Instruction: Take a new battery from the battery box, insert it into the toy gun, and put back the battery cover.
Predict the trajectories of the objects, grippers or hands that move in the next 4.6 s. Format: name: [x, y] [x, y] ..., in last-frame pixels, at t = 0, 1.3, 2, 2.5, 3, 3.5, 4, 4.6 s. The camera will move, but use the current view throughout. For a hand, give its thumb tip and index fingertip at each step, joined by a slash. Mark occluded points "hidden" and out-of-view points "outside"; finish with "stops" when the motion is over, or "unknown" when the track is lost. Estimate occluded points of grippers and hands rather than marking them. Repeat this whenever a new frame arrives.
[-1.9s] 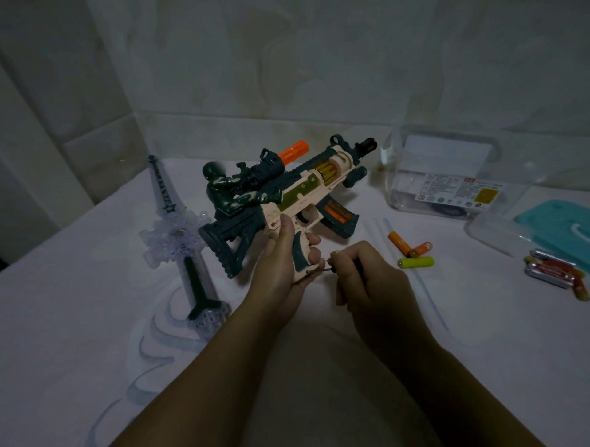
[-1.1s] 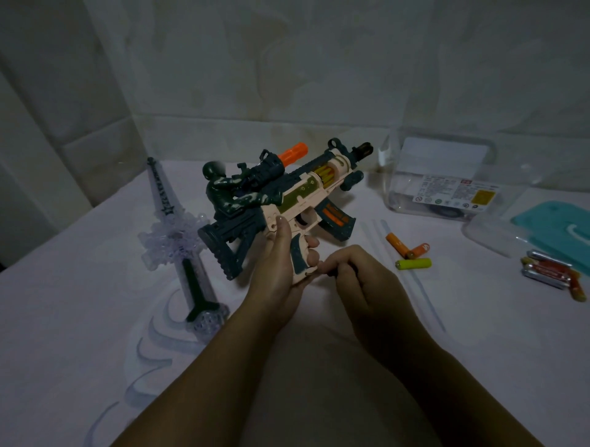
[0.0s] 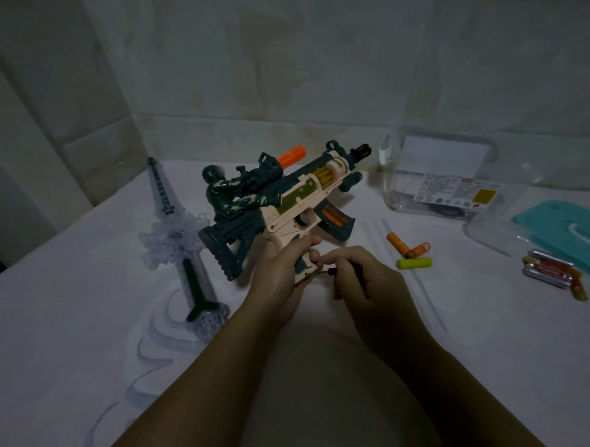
right hand: [334, 260]/[318, 263] [332, 263]/[330, 267] [334, 261]/[321, 263] [336, 255]/[322, 262] [331, 264]/[330, 270] [335, 255]/[320, 260] stops

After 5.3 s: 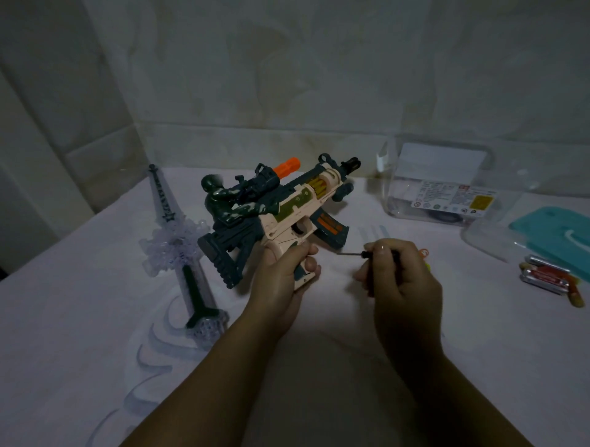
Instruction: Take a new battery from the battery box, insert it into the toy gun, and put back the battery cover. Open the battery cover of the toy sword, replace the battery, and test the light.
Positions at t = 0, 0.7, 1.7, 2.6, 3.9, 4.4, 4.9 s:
green and beige toy gun: [284, 209] [282, 208] [236, 202] outside [106, 259] stops
clear snowflake toy sword: [176, 246] [176, 246] [176, 246] [178, 245] [266, 209] [231, 214] [232, 207]
bunch of blue batteries: hidden hidden hidden hidden hidden [309, 262] [294, 273]
left hand: [310, 245]/[303, 230] [310, 249]/[306, 247] [290, 212]/[291, 212] [100, 258]/[117, 261] [303, 236]/[313, 233] [276, 233]/[283, 228] [267, 225]/[268, 226]
right hand: [379, 248]/[362, 252] [370, 257]/[358, 256] [366, 288]/[360, 273] [161, 321]/[190, 270] [334, 270]/[328, 278] [380, 274]/[364, 258] [313, 283]/[304, 277]

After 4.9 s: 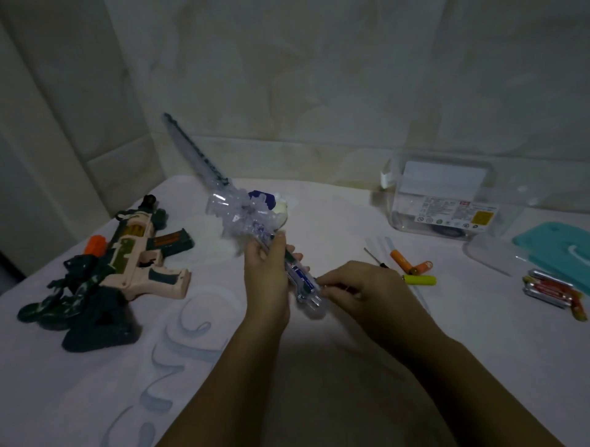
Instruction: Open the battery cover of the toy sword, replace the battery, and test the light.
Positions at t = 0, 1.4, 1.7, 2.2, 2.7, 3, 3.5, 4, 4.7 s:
clear snowflake toy sword: [243, 214] [286, 161] [339, 151] [279, 184] [287, 212] [288, 219] [312, 229] [318, 230] [318, 231]
clear and green sword battery cover: [323, 287] [396, 300] stops
bunch of blue batteries: [302, 279] [330, 300] [344, 293] [389, 279] [393, 275] [391, 276] [405, 284] stops
silver and red battery: [546, 298] [546, 298] [546, 298] [546, 298] [546, 298] [546, 298] [540, 294] [536, 291] [536, 281]
silver and red battery: [549, 289] [549, 289] [549, 289] [549, 289] [549, 289] [549, 289] [545, 286] [542, 284] [541, 277]
left hand: [278, 232]/[278, 234] [314, 211]/[302, 211] [346, 207]/[331, 203] [315, 221]/[318, 232] [316, 235]/[322, 245] [325, 240]/[328, 252] [349, 243]/[348, 275] stops
right hand: [321, 289]/[313, 283] [336, 267]/[304, 281] [344, 262]/[316, 284] [389, 250]/[384, 250] [387, 265]/[387, 246] [405, 261]/[397, 250] [515, 285]/[528, 270] [551, 295]/[546, 283] [552, 278]/[567, 269]

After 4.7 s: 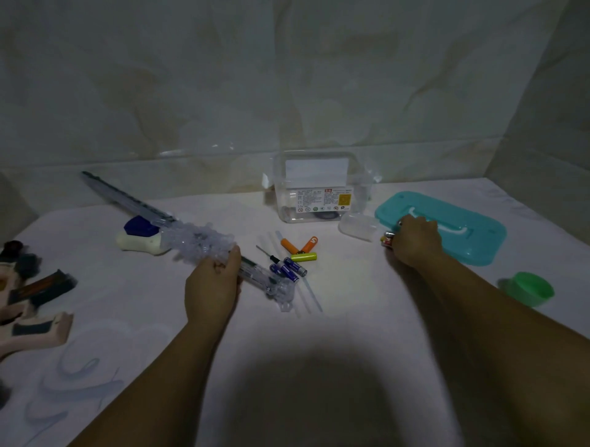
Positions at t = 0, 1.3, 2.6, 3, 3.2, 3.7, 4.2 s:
clear snowflake toy sword: [198, 241] [195, 242] [148, 250] stops
silver and red battery: [388, 241] [392, 248] [222, 262] [216, 261] [213, 260] [218, 264] [199, 262]
silver and red battery: [390, 238] [398, 245] [251, 264] [252, 262] [258, 264] [239, 252] [224, 266]
silver and red battery: [391, 234] [402, 243] [264, 264] [264, 264] [272, 275] [263, 257] [246, 268]
left hand: [233, 246]/[236, 277] [230, 246]/[236, 276] [187, 255]/[204, 252] [185, 255]/[201, 249] [195, 253]/[204, 248] [215, 266]/[215, 252] [211, 262]/[216, 256]
right hand: [397, 237]/[407, 227] [389, 249]/[404, 250] [246, 265]/[245, 259] [248, 262]/[244, 243] [266, 253]/[256, 250] [252, 251]/[245, 246] [237, 270]/[239, 266]

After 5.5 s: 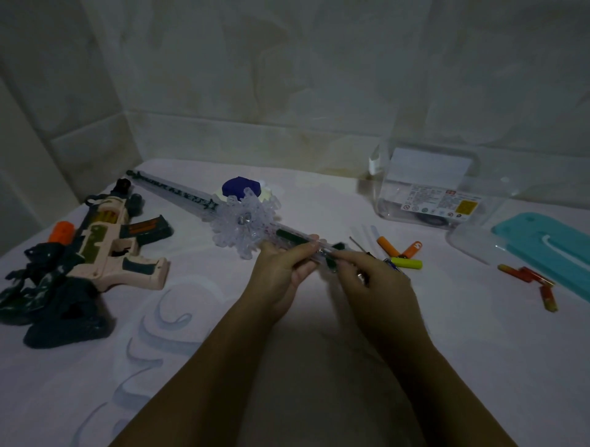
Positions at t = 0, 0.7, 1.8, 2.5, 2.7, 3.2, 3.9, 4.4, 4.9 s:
clear and green sword battery cover: [379, 296] [379, 296] [379, 296] [379, 296] [379, 296] [375, 286] [355, 264] [338, 256] [331, 255]
silver and red battery: [318, 249] [308, 247] [306, 246] [304, 247] [305, 246] [305, 247] [306, 247] hidden hidden
silver and red battery: [362, 277] [371, 243] [328, 253] [326, 255] [326, 254] [326, 255] [327, 256] hidden hidden
right hand: [352, 258]/[336, 254] [370, 253]/[360, 234] [342, 257]/[338, 246] [401, 241]/[389, 237] [403, 264]/[399, 271] [377, 279]/[385, 281] [346, 265]/[340, 258] [352, 263]/[349, 257] [345, 263]/[342, 260]

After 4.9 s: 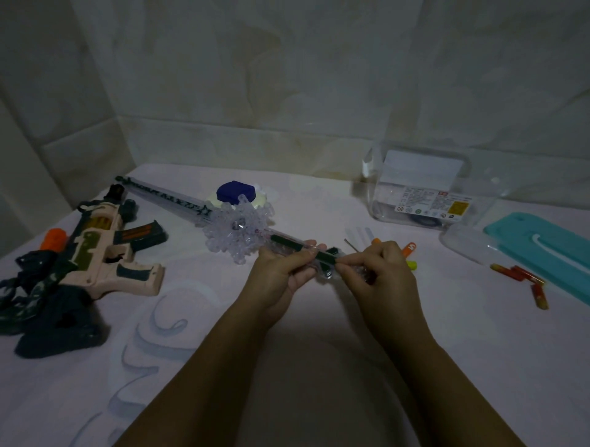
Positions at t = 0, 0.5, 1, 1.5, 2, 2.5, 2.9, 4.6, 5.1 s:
clear snowflake toy sword: [239, 226] [238, 225] [239, 226] [238, 223] [241, 208] [263, 206] [261, 189] [260, 192] [242, 194]
clear and green sword battery cover: [326, 258] [325, 258] [321, 257] [319, 256] [322, 261] [333, 271] [332, 269] [329, 271] [308, 264]
left hand: [309, 253]/[310, 244] [308, 251]/[311, 241] [306, 248]/[312, 243] [306, 247]/[305, 238] [310, 248]/[300, 228] [300, 232]/[313, 230] [275, 222]/[303, 218] [270, 221]/[300, 218] [281, 220]/[293, 221]
right hand: [341, 266]/[337, 262] [352, 270]/[341, 253] [342, 269]/[339, 258] [342, 264]/[337, 257] [345, 271]/[344, 264] [325, 276]/[326, 265] [340, 269]/[314, 267] [337, 274]/[320, 277] [307, 260]/[297, 261]

